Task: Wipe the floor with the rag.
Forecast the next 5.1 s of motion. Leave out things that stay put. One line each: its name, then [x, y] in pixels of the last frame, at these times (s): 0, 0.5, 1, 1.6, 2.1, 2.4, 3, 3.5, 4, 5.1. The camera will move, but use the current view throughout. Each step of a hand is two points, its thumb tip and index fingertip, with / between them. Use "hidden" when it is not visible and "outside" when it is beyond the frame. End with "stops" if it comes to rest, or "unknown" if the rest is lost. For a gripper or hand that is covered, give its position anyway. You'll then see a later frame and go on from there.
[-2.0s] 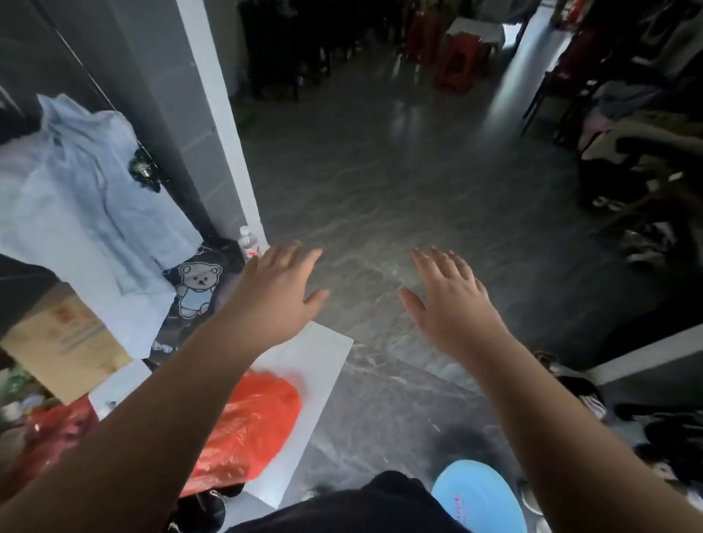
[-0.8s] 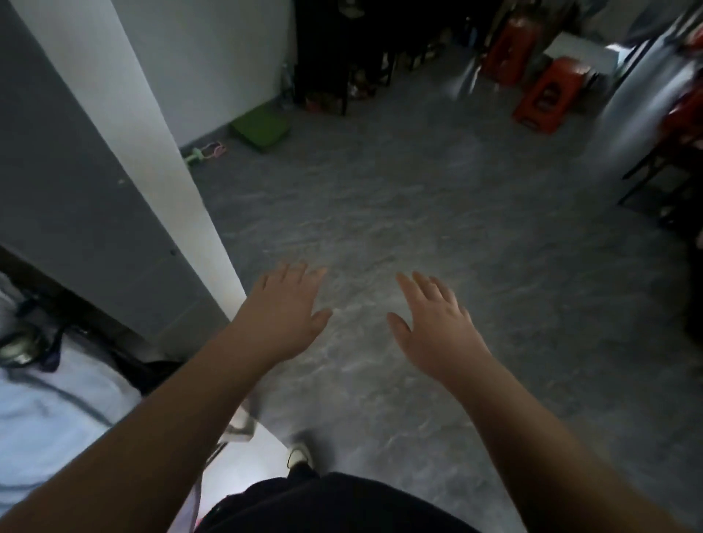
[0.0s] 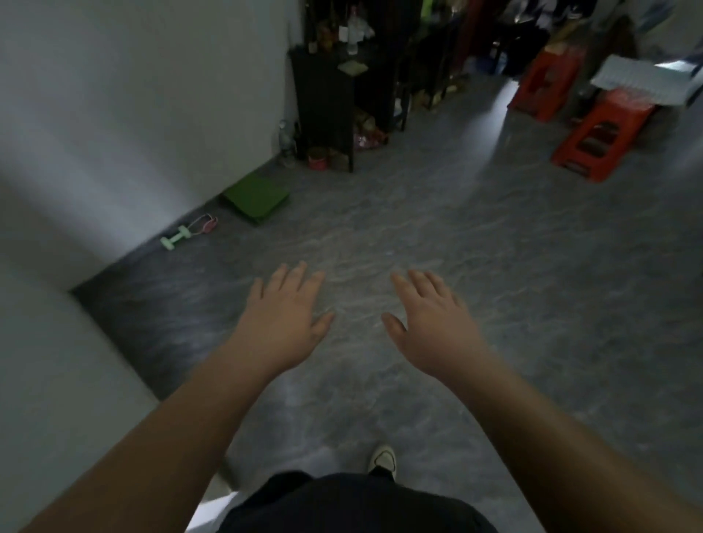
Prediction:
olive-green rag with yellow trim: [353, 68] [353, 68] [353, 68] [353, 68] [353, 68] [353, 68] [351, 69] [345, 58] [311, 34] [364, 131]
left hand: [332, 308]/[320, 265] [323, 159]/[312, 140] [329, 74]/[323, 63] [351, 26]/[344, 19] [340, 28]/[335, 27] [341, 47]/[337, 51] [345, 66]/[340, 70] [336, 56]/[337, 54] [308, 32]/[302, 32] [384, 119]/[376, 121]
right hand: [383, 311]/[398, 269] [361, 151]/[370, 131] [359, 67]/[367, 53] [372, 18]/[374, 8] [356, 25]/[358, 20] [358, 45]/[361, 45] [357, 64]/[360, 64] [348, 51]/[346, 58] [316, 26]/[304, 33] [346, 120]/[346, 133]

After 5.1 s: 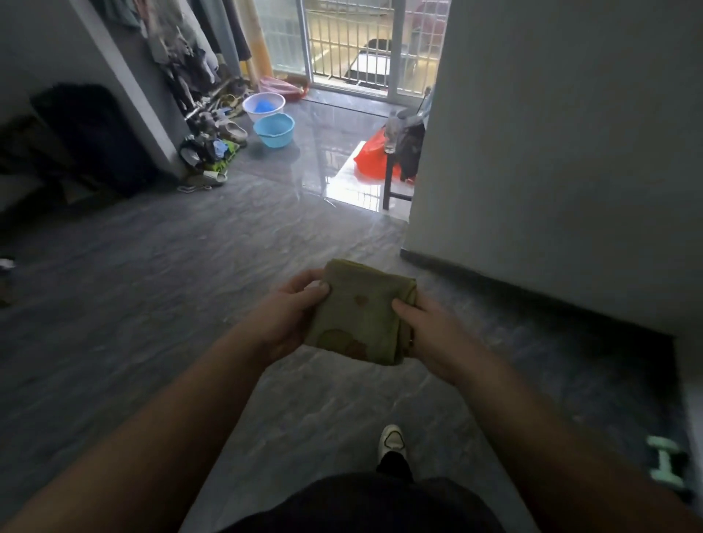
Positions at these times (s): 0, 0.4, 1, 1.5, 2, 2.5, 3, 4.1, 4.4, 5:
olive-green rag with yellow trim: [361, 311] [340, 228] [192, 144] [210, 110] [233, 81] [243, 82] [278, 139] [335, 231] [336, 234] [359, 228]
left hand: [327, 291]/[338, 280] [307, 223]/[303, 208] [182, 127]/[200, 129] [200, 97]/[214, 99] [224, 68]/[232, 72] [239, 71]/[245, 76] [275, 132]/[279, 130] [323, 220]/[327, 218] [328, 233]/[337, 231] [353, 228]/[362, 223]
right hand: [392, 297]/[383, 283] [352, 208]/[345, 200] [191, 135]/[179, 126] [207, 104]/[215, 95] [237, 78]/[239, 75] [253, 66]/[250, 83] [281, 141]/[286, 144] [343, 241]/[352, 242] [333, 238]/[343, 237] [357, 232]/[368, 229]

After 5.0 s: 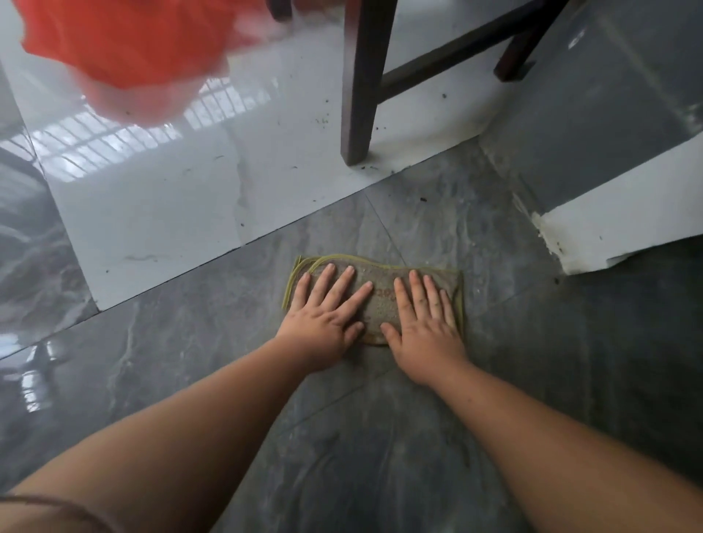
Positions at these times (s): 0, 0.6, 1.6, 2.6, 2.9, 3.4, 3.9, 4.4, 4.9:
olive-green rag with yellow trim: [375, 302] [391, 216] [394, 470] [239, 260] [238, 270] [246, 376] outside outside outside
left hand: [362, 320]/[367, 278] [378, 230]/[384, 194] [378, 503]/[384, 454] [230, 289]/[220, 246] [226, 294]/[219, 254] [232, 411]/[226, 364] outside outside outside
right hand: [387, 322]/[404, 277] [396, 230]/[416, 194] [405, 501]/[433, 440] [252, 275]/[260, 224] [249, 287]/[261, 237] [261, 392]/[274, 338] outside/[272, 499] outside outside/[212, 522]

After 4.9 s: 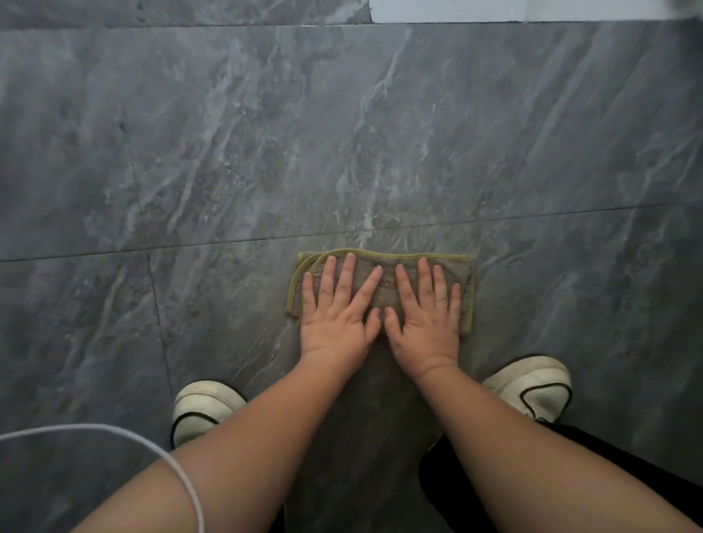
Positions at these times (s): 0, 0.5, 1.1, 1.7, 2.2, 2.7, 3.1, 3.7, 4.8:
olive-green rag with yellow trim: [383, 290] [372, 127] [376, 7] [365, 131] [332, 330] [314, 308] [249, 153] [214, 10] [155, 319]
left hand: [376, 311]/[372, 267] [367, 141]/[362, 92] [372, 20]/outside [359, 153]/[353, 104] [328, 353]/[312, 311] [312, 327]/[289, 287] [244, 173]/[227, 120] [208, 27]/outside [153, 349]/[139, 301]
right hand: [388, 312]/[402, 268] [378, 150]/[391, 102] [384, 24]/outside [370, 153]/[384, 102] [341, 351]/[347, 304] [327, 325]/[325, 279] [259, 176]/[263, 125] [220, 25]/outside [171, 360]/[168, 306]

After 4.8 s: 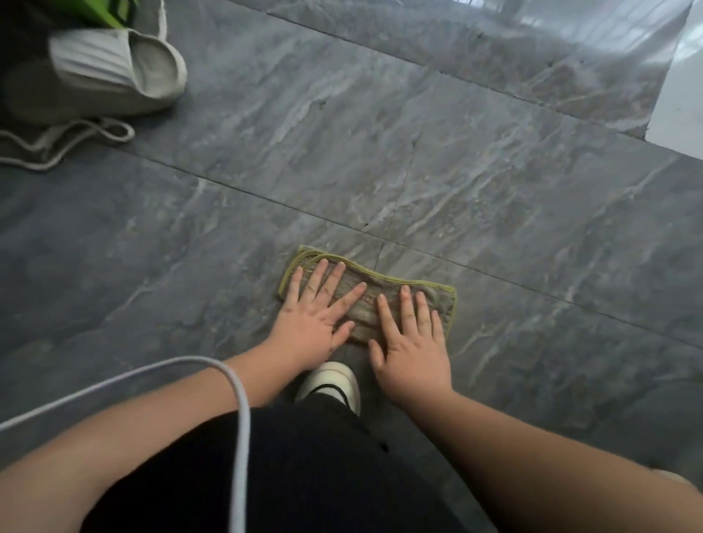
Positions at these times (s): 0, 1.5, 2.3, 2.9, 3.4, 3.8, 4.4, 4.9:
olive-green rag with yellow trim: [368, 298] [382, 80] [473, 262] [493, 135] [567, 92] outside outside outside
left hand: [352, 320]/[359, 277] [373, 97]/[374, 48] [464, 275]/[465, 233] [477, 142]/[452, 102] [550, 85]/[541, 36] outside outside outside
right hand: [371, 337]/[384, 293] [385, 100]/[400, 55] [479, 286]/[491, 244] [514, 165]/[511, 125] [569, 129]/[594, 84] outside outside [697, 304]/outside

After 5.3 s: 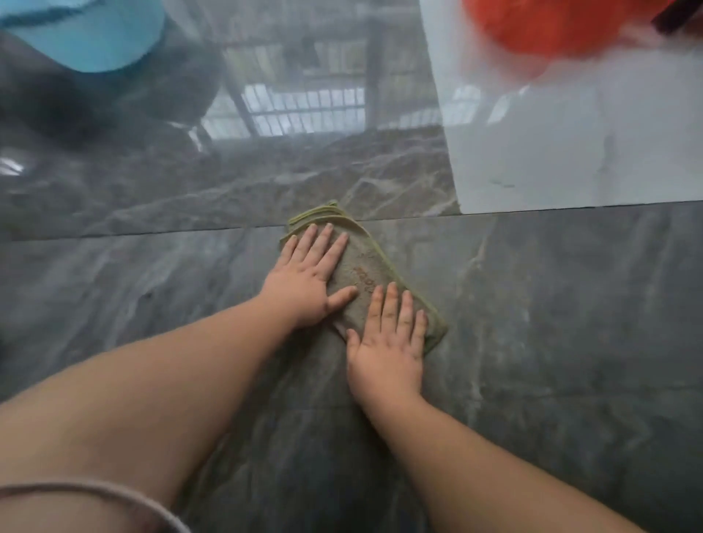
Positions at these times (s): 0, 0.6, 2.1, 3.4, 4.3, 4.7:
olive-green rag with yellow trim: [364, 282] [307, 436] [336, 372] [338, 371] [381, 370] [386, 372]
left hand: [355, 286]/[342, 231] [300, 459]/[276, 389] [316, 397]/[279, 361] [274, 381]/[249, 375] [373, 385]/[375, 348] [340, 391]/[364, 369]
right hand: [351, 328]/[383, 289] [318, 523]/[339, 451] [376, 388]/[362, 333] [394, 354]/[409, 342] [388, 360]/[363, 366] [405, 380]/[391, 365]

